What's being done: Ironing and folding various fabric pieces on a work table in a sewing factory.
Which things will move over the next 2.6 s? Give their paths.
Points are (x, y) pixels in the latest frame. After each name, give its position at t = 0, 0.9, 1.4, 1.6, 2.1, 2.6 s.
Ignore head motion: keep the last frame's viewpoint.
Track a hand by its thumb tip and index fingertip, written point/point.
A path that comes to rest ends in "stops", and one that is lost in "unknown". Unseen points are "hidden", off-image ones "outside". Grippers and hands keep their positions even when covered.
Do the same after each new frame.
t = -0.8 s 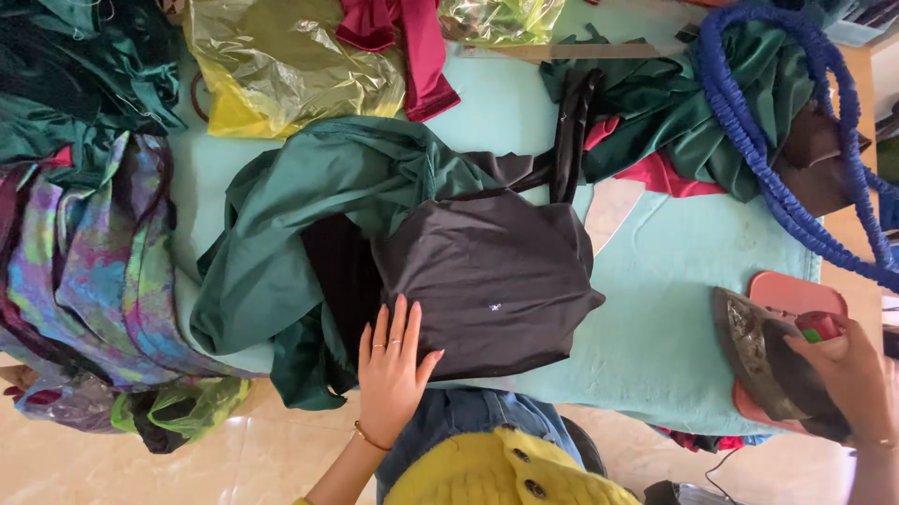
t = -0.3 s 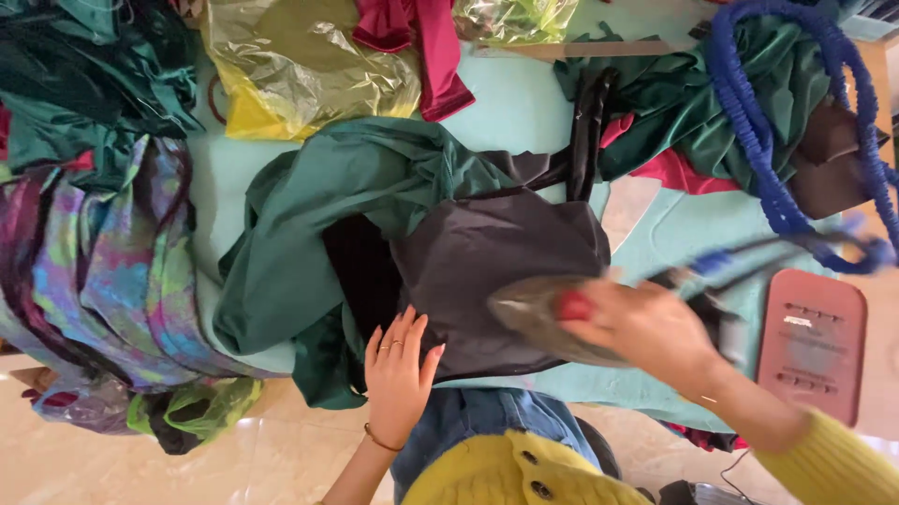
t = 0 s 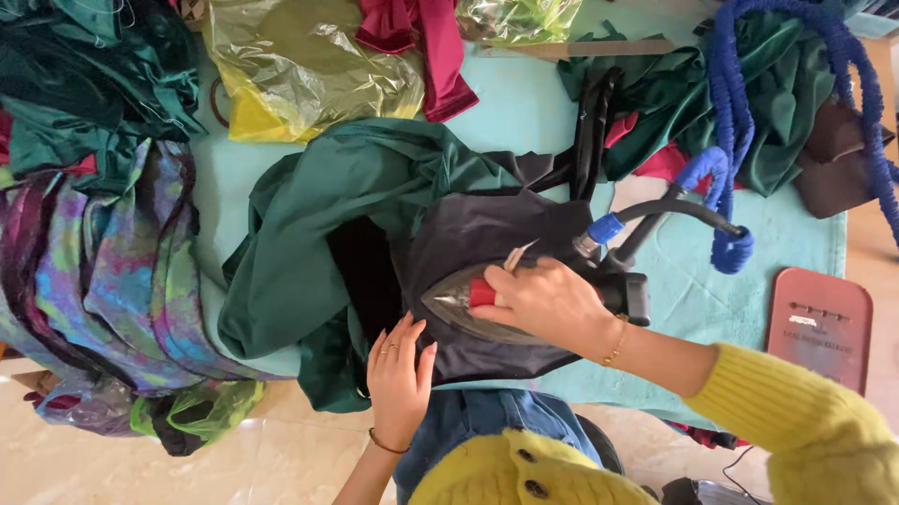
steam iron with red button and blue hose: (520, 303) (520, 308) (561, 302) (560, 300) (588, 319) (805, 365)
left hand: (431, 346)/(424, 325) (419, 345)/(412, 325) (425, 348)/(413, 326) (432, 352)/(414, 326) (488, 393)/(477, 368) (477, 390)/(462, 381)
right hand: (474, 313)/(512, 289) (479, 332)/(514, 302) (521, 320)/(558, 298) (524, 329)/(562, 299) (562, 347)/(582, 306) (816, 331)/(819, 323)

